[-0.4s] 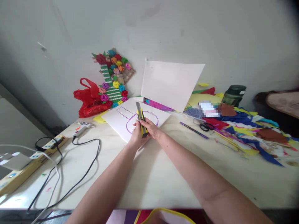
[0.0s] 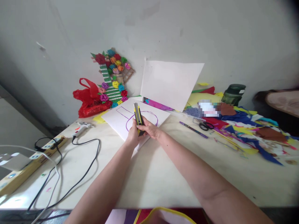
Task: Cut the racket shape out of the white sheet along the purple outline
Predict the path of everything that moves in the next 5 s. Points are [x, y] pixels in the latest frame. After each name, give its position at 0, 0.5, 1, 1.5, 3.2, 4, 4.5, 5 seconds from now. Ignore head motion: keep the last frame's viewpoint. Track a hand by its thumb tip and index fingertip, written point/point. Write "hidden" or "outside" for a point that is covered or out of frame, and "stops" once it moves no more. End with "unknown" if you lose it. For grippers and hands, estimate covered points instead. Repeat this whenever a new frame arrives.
yellow and black utility knife: [139, 119] [138, 118] [136, 114] [187, 103] hidden [144, 101] stops
left hand: [134, 119]/[143, 124] [133, 118]/[143, 122] [132, 117]/[140, 119] [154, 132]/[151, 124] [133, 115]/[133, 115] [138, 115]/[138, 115] [156, 123]/[153, 120] [145, 120]/[144, 119]
right hand: [137, 127]/[135, 118] [137, 127]/[137, 114] [139, 122]/[140, 122] [180, 108]/[181, 109] unknown

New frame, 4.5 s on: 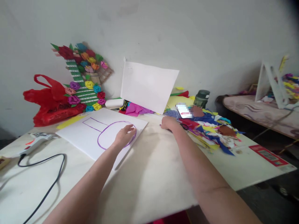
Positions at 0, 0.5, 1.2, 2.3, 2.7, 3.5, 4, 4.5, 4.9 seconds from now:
white sheet with purple racket outline: [106, 131] [106, 131] [106, 131] [107, 133] [104, 129] [99, 116] [99, 109] [103, 110] [97, 110]
black-handled scissors: hidden hidden hidden [144, 125] [143, 126] [143, 121] [143, 118] [142, 121] [146, 129]
left hand: [136, 129]/[133, 126] [124, 126]/[123, 124] [124, 128]/[123, 126] [88, 135]/[82, 135] unknown

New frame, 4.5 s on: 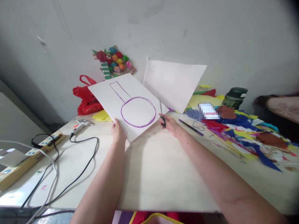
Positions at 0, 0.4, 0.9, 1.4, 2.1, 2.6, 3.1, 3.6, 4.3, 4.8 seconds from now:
white sheet with purple racket outline: [128, 103] [123, 104] [127, 103] [128, 102] [128, 102] [126, 104] [126, 104] [133, 104] [137, 104] [138, 103]
black-handled scissors: [162, 116] [166, 124] [160, 125] [158, 124] [158, 124] [159, 125] [163, 128] [166, 127] stops
left hand: [116, 119]/[120, 119] [112, 120]/[116, 120] [113, 120]/[117, 120] [114, 119]/[118, 119] [115, 120]/[117, 119] [113, 121]/[116, 120] [113, 120]/[116, 119] [121, 119]/[123, 118] [126, 117]/[131, 119] [126, 118]/[132, 118]
right hand: [160, 120]/[159, 115] [166, 128]/[164, 129] [159, 127]/[158, 130] [156, 127]/[155, 129] [157, 129]/[156, 129] [159, 131]/[157, 129] [163, 133]/[166, 130] [152, 119]/[153, 123] [151, 122]/[155, 125] [152, 122]/[154, 125]

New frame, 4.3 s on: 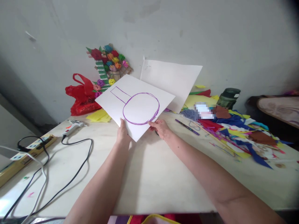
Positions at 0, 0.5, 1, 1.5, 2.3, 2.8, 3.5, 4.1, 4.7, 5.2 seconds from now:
white sheet with purple racket outline: [133, 105] [134, 103] [133, 100] [135, 101] [122, 100] [114, 98] [112, 103] [119, 101] [119, 101] [123, 100]
black-handled scissors: [157, 132] [157, 132] [157, 132] [157, 132] [156, 127] [160, 127] [157, 128] [149, 129] stops
left hand: [122, 118]/[127, 120] [122, 118]/[128, 118] [121, 118]/[128, 116] [123, 119]/[130, 117] [116, 118]/[118, 118] [113, 118]/[116, 117] [110, 120]/[114, 118] [114, 119]/[119, 118] [116, 118]/[119, 117] [119, 118]/[122, 116]
right hand: [148, 122]/[151, 126] [149, 123]/[151, 126] [149, 121]/[149, 122] [146, 122]/[147, 122] [159, 131]/[158, 126] [165, 129]/[162, 128] [155, 132]/[157, 132] [145, 133]/[148, 132] [147, 135]/[149, 131] [147, 134]/[151, 132]

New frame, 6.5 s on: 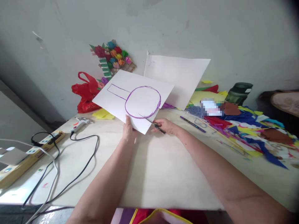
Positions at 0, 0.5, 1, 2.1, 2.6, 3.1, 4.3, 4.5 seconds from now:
white sheet with purple racket outline: [133, 99] [132, 98] [128, 98] [136, 95] [125, 97] [128, 96] [124, 98] [125, 98]
black-handled scissors: [155, 125] [155, 125] [155, 126] [161, 126] [161, 126] [161, 126] [166, 120] [170, 116]
small white offcut strip: hidden hidden hidden [155, 118] [164, 113] [186, 113] [187, 115] [187, 115]
left hand: [128, 115]/[130, 114] [127, 115]/[129, 114] [123, 115]/[125, 114] [127, 114]/[130, 112] [121, 115]/[123, 115] [123, 114]/[125, 113] [119, 115]/[121, 114] [119, 115]/[122, 114]
right hand: [152, 132]/[150, 127] [153, 131]/[151, 125] [153, 132]/[154, 127] [153, 119]/[153, 120] [161, 115]/[161, 114] [186, 114]/[187, 112] [165, 125]/[165, 122] [164, 115]/[166, 117]

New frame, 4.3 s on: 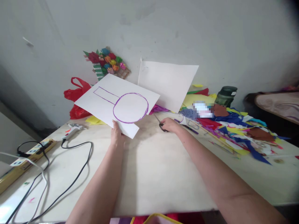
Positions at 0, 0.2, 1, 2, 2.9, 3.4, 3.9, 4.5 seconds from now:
white sheet with purple racket outline: [119, 103] [120, 102] [132, 104] [134, 105] [122, 106] [126, 105] stops
black-handled scissors: [161, 123] [164, 120] [163, 119] [156, 121] [148, 126] stops
left hand: [114, 120]/[116, 119] [114, 120]/[117, 119] [115, 120]/[122, 117] [131, 119]/[132, 118] [120, 120]/[122, 120] [124, 120]/[126, 120] stops
right hand: [160, 128]/[160, 125] [158, 119]/[160, 120] [159, 114]/[160, 113] [155, 116]/[157, 116] [144, 124]/[144, 128] stops

